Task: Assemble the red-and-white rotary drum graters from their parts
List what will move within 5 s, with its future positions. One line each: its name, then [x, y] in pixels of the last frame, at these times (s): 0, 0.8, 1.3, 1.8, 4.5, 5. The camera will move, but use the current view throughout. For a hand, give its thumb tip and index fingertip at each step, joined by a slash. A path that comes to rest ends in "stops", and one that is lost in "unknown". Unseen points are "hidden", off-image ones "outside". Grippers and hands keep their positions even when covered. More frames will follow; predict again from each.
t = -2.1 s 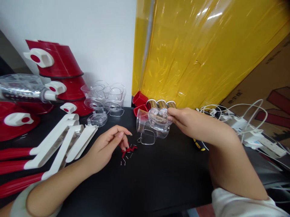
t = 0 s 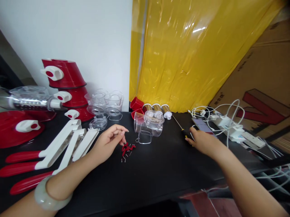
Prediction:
black-and-yellow screwdriver: [183, 131] [218, 100] [213, 88] [204, 87] hidden hidden
clear plastic grater housing: [149, 125] [149, 125] [149, 125] [149, 125] [149, 133] [149, 132]
left hand: [126, 132]/[126, 132] [126, 134]/[127, 134] [125, 135]/[128, 137] [130, 135]/[127, 124] [140, 139]/[144, 141] [140, 139]/[145, 142]
right hand: [188, 137]/[191, 134] [243, 83]/[244, 93] [254, 55]/[242, 59] [239, 58]/[231, 63] unknown

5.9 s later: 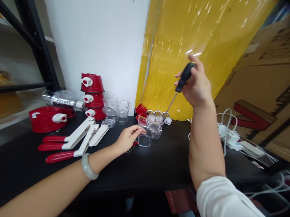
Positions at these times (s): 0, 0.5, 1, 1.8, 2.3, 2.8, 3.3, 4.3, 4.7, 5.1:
black-and-yellow screwdriver: [178, 90] [186, 92] [171, 119] [164, 129] [165, 130] [167, 128] [166, 129] stops
clear plastic grater housing: [149, 128] [151, 126] [133, 124] [130, 130] stops
left hand: [143, 130]/[145, 132] [143, 126]/[143, 130] [131, 116]/[130, 120] [128, 126]/[128, 129] stops
right hand: [191, 65]/[189, 57] [196, 73]/[199, 63] [185, 109]/[186, 111] [176, 122]/[175, 122] [176, 122]/[174, 123] [180, 118]/[178, 124] [179, 118]/[177, 125] [179, 120]/[177, 122] [179, 120]/[175, 121] [178, 120]/[175, 125]

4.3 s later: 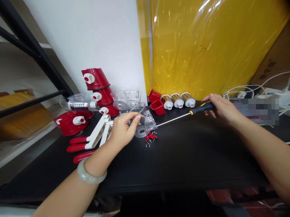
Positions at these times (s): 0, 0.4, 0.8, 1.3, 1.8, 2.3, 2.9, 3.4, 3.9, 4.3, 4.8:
right hand: [208, 96]/[205, 100] [209, 96]/[202, 100] [206, 97]/[203, 105] [208, 99]/[206, 105] [207, 96]/[204, 102] [207, 97]/[205, 101] [208, 98]/[203, 101] [206, 99]/[203, 100] [206, 101]/[204, 101] [207, 100]/[206, 102] [209, 103]/[206, 102]

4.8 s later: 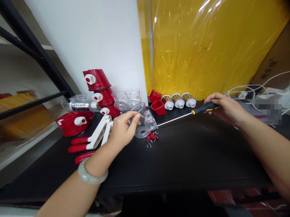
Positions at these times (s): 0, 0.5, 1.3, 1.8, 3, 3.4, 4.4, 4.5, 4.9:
right hand: [210, 103]/[208, 102] [210, 96]/[205, 101] [211, 98]/[207, 98] [207, 97]/[204, 101] [205, 102]/[204, 101] [208, 94]/[206, 104] stops

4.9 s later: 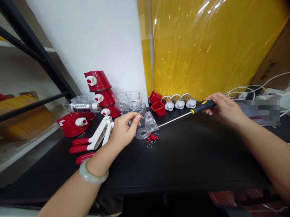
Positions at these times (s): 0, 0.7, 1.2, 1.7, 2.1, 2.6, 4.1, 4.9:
black-and-yellow screwdriver: [190, 112] [188, 114] [188, 114] [187, 114] [188, 113] [189, 115] [188, 114] [208, 108]
clear plastic grater housing: [145, 122] [144, 122] [142, 122] [143, 122] [142, 122] [143, 122] [142, 120] [142, 128]
left hand: [139, 117]/[142, 119] [139, 117]/[141, 119] [139, 117]/[141, 119] [139, 118]/[141, 119] [138, 117]/[140, 118] [139, 117]/[141, 119] [139, 118]/[139, 117] [138, 109]/[136, 116]
right hand: [209, 96]/[207, 100] [207, 100]/[204, 103] [208, 100]/[203, 101] [206, 104]/[205, 100] [208, 103]/[206, 99] [208, 97]/[207, 108] [204, 98]/[205, 108] [234, 85]/[232, 97]

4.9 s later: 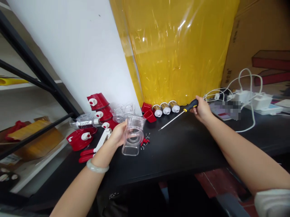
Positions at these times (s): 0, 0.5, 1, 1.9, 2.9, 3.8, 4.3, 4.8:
black-and-yellow screwdriver: [183, 112] [200, 123] [197, 136] [190, 133] [188, 136] [187, 136] [189, 137] [191, 132]
clear plastic grater housing: [134, 134] [147, 130] [158, 126] [164, 118] [161, 124] [161, 124] [161, 124] [164, 117]
right hand: [195, 94]/[197, 102] [186, 101]/[185, 103] [173, 121]/[167, 112] [173, 115]/[175, 110] [169, 120]/[170, 113] [169, 120]/[169, 113] [170, 124]/[169, 114] [169, 118]/[171, 108]

